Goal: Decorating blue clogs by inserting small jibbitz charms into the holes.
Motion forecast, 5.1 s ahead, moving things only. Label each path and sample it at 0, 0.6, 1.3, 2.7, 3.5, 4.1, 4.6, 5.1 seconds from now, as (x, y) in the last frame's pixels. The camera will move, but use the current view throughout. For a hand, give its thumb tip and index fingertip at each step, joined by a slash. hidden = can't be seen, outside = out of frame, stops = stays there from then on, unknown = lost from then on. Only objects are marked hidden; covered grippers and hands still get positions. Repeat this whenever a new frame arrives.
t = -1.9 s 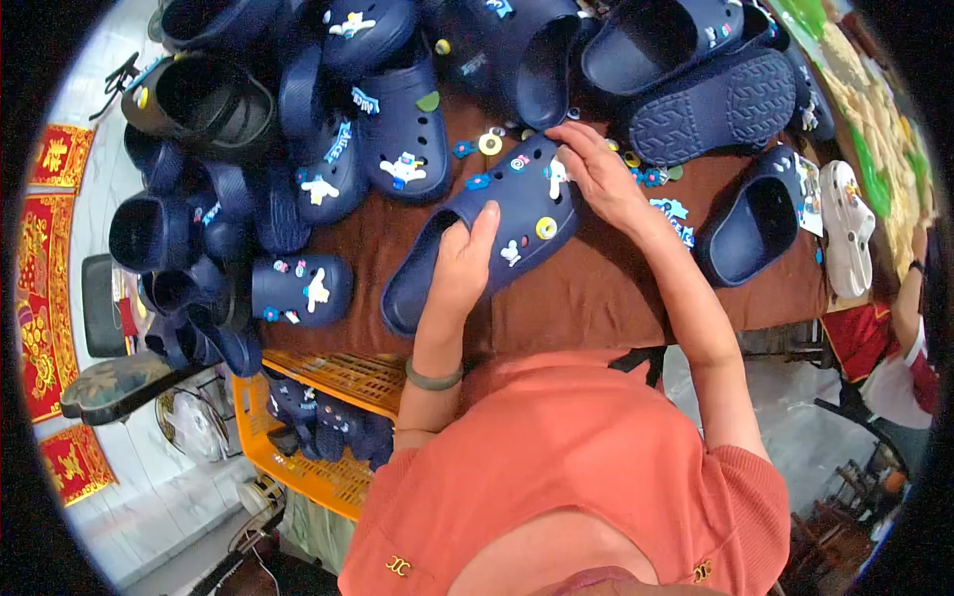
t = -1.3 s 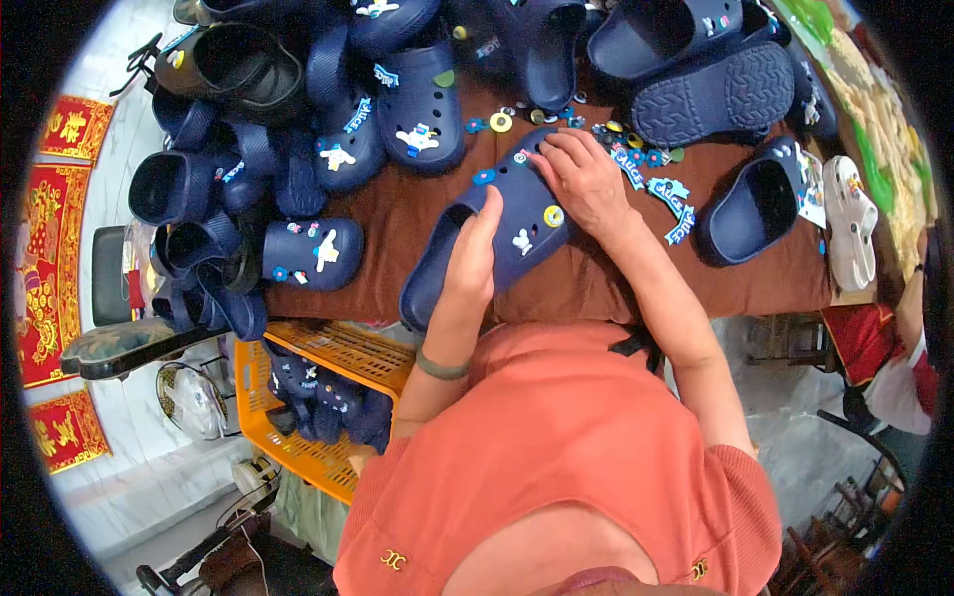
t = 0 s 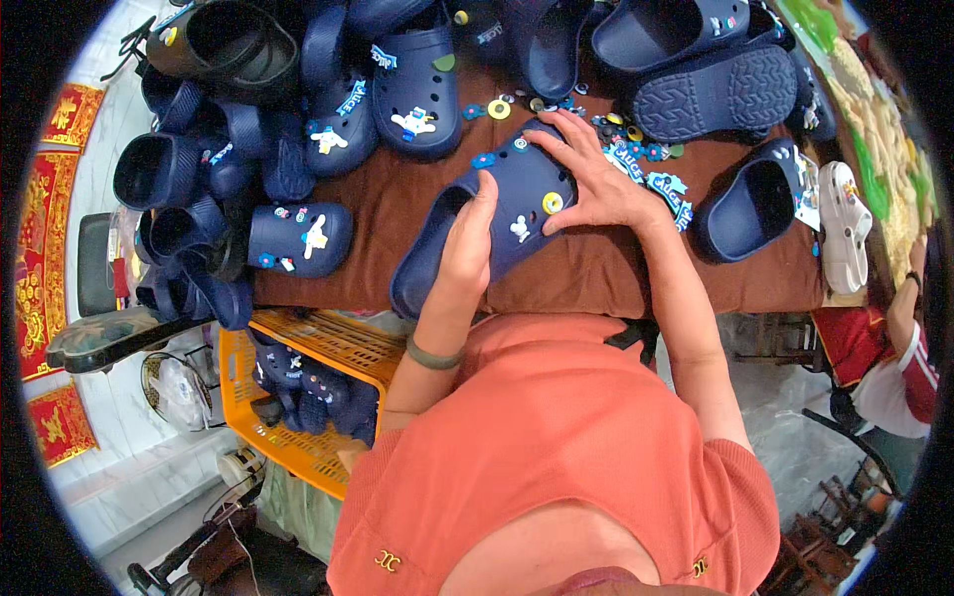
navy clog with yellow round charm: (489, 216) (473, 204) (473, 203) (515, 241) (509, 239) (512, 240) (509, 233) (480, 228)
yellow round charm: (552, 203) (530, 181) (533, 180) hidden hidden hidden hidden hidden
blue flower charm: (483, 161) (460, 151) (463, 151) (531, 189) (531, 188) hidden hidden hidden
pink lollipop charm: (520, 143) (495, 132) (497, 131) (578, 188) hidden hidden hidden hidden
small white bunny charm: (519, 228) (502, 213) (505, 213) (590, 162) hidden hidden hidden hidden
left hand: (480, 168)/(528, 167) (458, 160)/(507, 155) (459, 158)/(507, 152) (533, 219)/(547, 221) (536, 221)/(550, 218) (533, 218)/(549, 236) (513, 224)/(529, 232) (485, 210)/(504, 219)
right hand: (546, 226)/(533, 132) (524, 189)/(515, 139) (506, 221)/(518, 170) (578, 168)/(571, 161) (563, 148)/(565, 153) (517, 177)/(527, 173) (601, 118)/(606, 137) (608, 167)/(607, 151)

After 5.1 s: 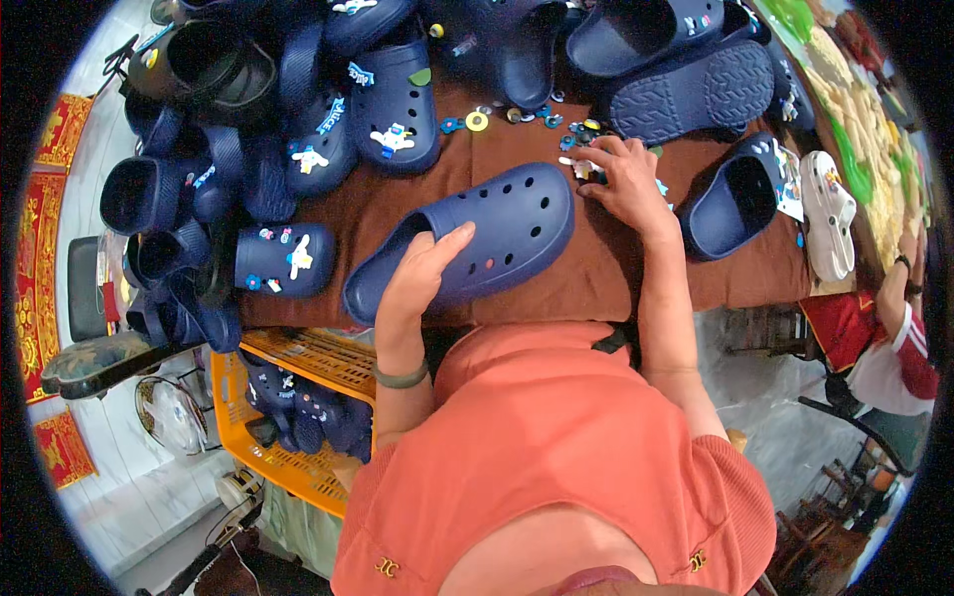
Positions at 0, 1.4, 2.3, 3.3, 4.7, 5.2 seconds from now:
white cartoon puppy charm: (580, 168) (543, 210) (547, 202) (548, 200) (549, 177) (549, 171)
left hand: (466, 223)/(485, 230) (473, 221)/(494, 238) (472, 221)/(489, 230) (469, 224)/(487, 227) (485, 198)/(508, 214) (486, 199)/(502, 222)
right hand: (587, 173)/(586, 156) (555, 208)/(549, 178) (545, 204)/(531, 163) (578, 197)/(579, 174) (552, 243)/(548, 224) (535, 235)/(546, 229)

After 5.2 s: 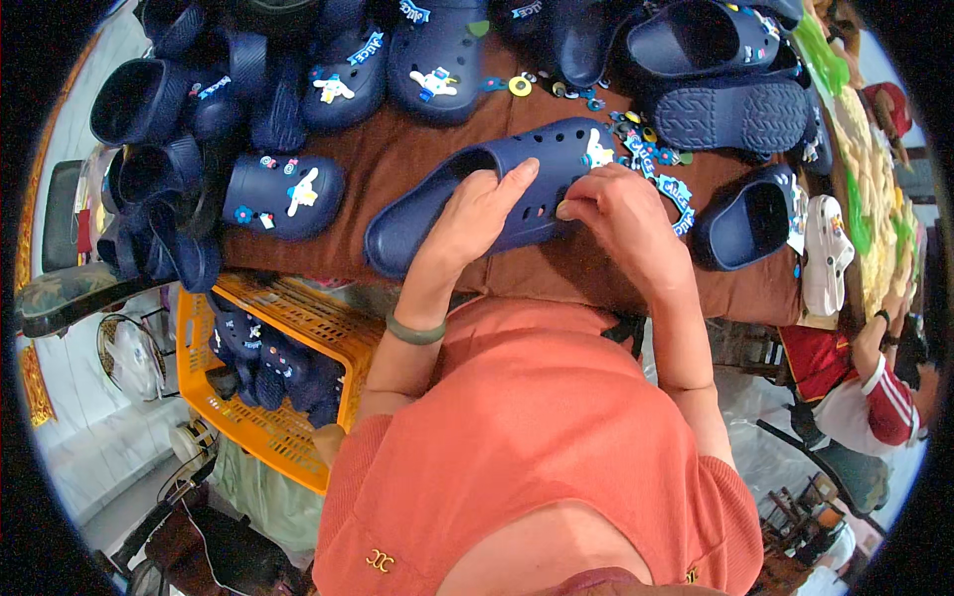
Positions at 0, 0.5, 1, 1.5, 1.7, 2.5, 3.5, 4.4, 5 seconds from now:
blue flower charm: (640, 208) (640, 208) (640, 208) (640, 208) (640, 208) (640, 208) (629, 202) (522, 211) (515, 227)
left hand: (524, 164)/(528, 192) (525, 163)/(525, 192) (526, 166)/(530, 180) (526, 167)/(536, 179) (529, 166)/(540, 176) (528, 181)/(536, 180) (522, 155)/(537, 186) (520, 152)/(501, 205) (525, 190)/(507, 200)
right hand: (566, 211)/(578, 207) (561, 211)/(584, 195) (567, 205)/(584, 198) (567, 218)/(565, 201) (557, 218)/(565, 203) (557, 221)/(568, 209) (625, 211)/(627, 200) (542, 253)/(532, 215) (535, 249)/(543, 231)

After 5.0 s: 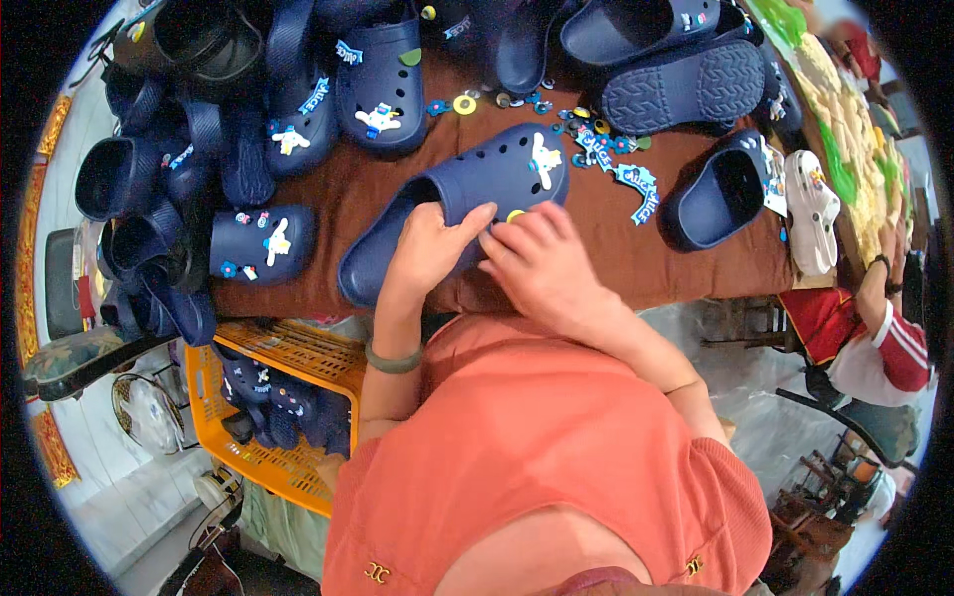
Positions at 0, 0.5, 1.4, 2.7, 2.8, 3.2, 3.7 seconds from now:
navy clog with yellow round charm: (455, 209) (451, 225) (445, 234) (459, 222) (458, 224) (451, 226) (443, 235)
white cartoon puppy charm: (544, 159) (549, 187) hidden (543, 186) (543, 187) (548, 186) hidden
yellow round charm: (516, 216) (511, 245) (513, 246) (506, 246) (504, 247) (511, 246) (512, 246)
left hand: (481, 207)/(469, 218) (482, 232)/(468, 240) (489, 233)/(475, 234) (475, 234)/(464, 236) (475, 234)/(464, 235) (483, 234)/(473, 234) (485, 234)/(472, 237)
right hand: (498, 262)/(503, 244) (592, 164)/(579, 147) (512, 176)/(516, 164) (598, 143)/(603, 139) (607, 148)/(614, 140) (598, 164)/(604, 148) (505, 165)/(505, 152)

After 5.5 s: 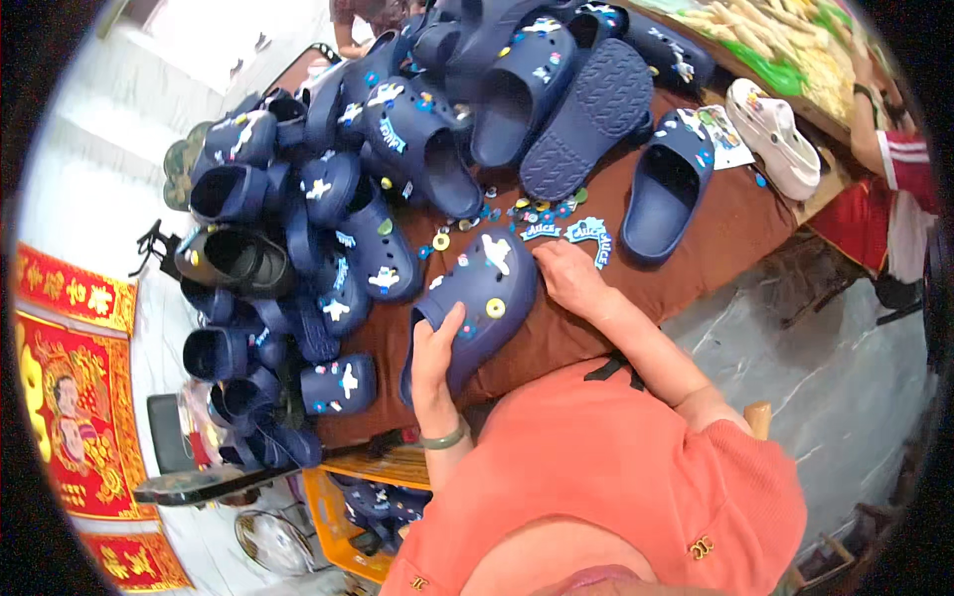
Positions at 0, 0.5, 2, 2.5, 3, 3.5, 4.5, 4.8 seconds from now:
navy clog with yellow round charm: (471, 310) (469, 297) (329, 86) (332, 96) hidden hidden hidden hidden
navy clog with white and flower charms: (668, 186) (668, 186) (668, 186) (662, 182) (468, 174) (478, 320) (485, 307) (488, 308)
white cartoon puppy charm: (496, 253) (487, 226) hidden hidden hidden hidden hidden hidden
yellow round charm: (495, 308) (499, 272) hidden hidden hidden hidden hidden hidden
blue flower charm: (468, 331) (479, 295) hidden hidden hidden hidden hidden hidden
pink lollipop charm: (464, 259) (458, 241) hidden hidden hidden hidden hidden hidden
white cartoon puppy charm: (692, 122) (692, 122) (692, 122) (684, 117) (425, 112) (517, 283) (524, 257) hidden
left hand: (460, 308)/(466, 305) (443, 329)/(431, 326) (383, 42)/(369, 45) (676, 127)/(685, 130) (420, 188)/(459, 167) (459, 294)/(476, 292) (464, 267)/(491, 263) (464, 268)/(489, 265)
right hand: (545, 267)/(536, 255) (538, 267)/(535, 254) (530, 284)/(523, 271) (519, 271)/(502, 265) (530, 278)/(517, 260) (526, 265)/(523, 235) (513, 272)/(505, 246) (496, 243)/(505, 236)

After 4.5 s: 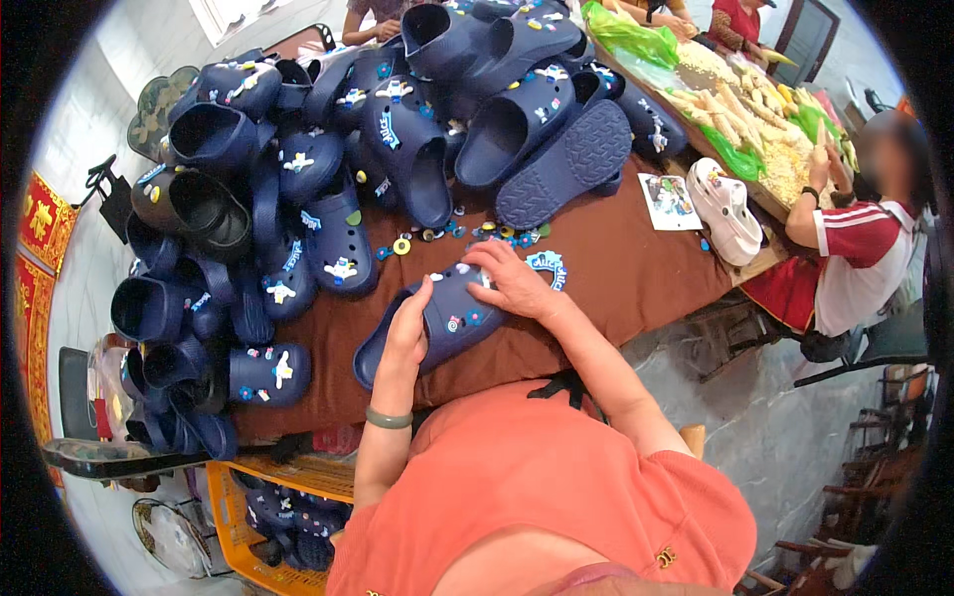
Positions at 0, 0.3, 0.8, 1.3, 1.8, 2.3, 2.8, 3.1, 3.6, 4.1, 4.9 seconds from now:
navy clog with white and flower charms: (435, 320) (435, 322) (438, 319) (428, 324) (434, 321) (431, 325) (434, 326) (435, 326) (435, 326) (436, 321) (409, 308)
left hand: (424, 277)/(448, 278) (422, 277)/(446, 280) (432, 281)/(449, 285) (434, 282)/(448, 285) (442, 281)/(459, 288) (431, 277)/(459, 282) (410, 271)/(450, 272) (418, 272)/(453, 274) (434, 278)/(453, 292) (424, 276)/(449, 290) (390, 273)/(416, 285)
right hand: (470, 289)/(467, 263) (456, 260)/(465, 255) (437, 251)/(454, 247) (452, 281)/(457, 277) (464, 267)/(470, 264) (467, 262)/(469, 257) (434, 275)/(433, 271) (436, 272)/(438, 271) (435, 267)/(438, 264) (487, 242)/(481, 246) (443, 293)/(450, 256)

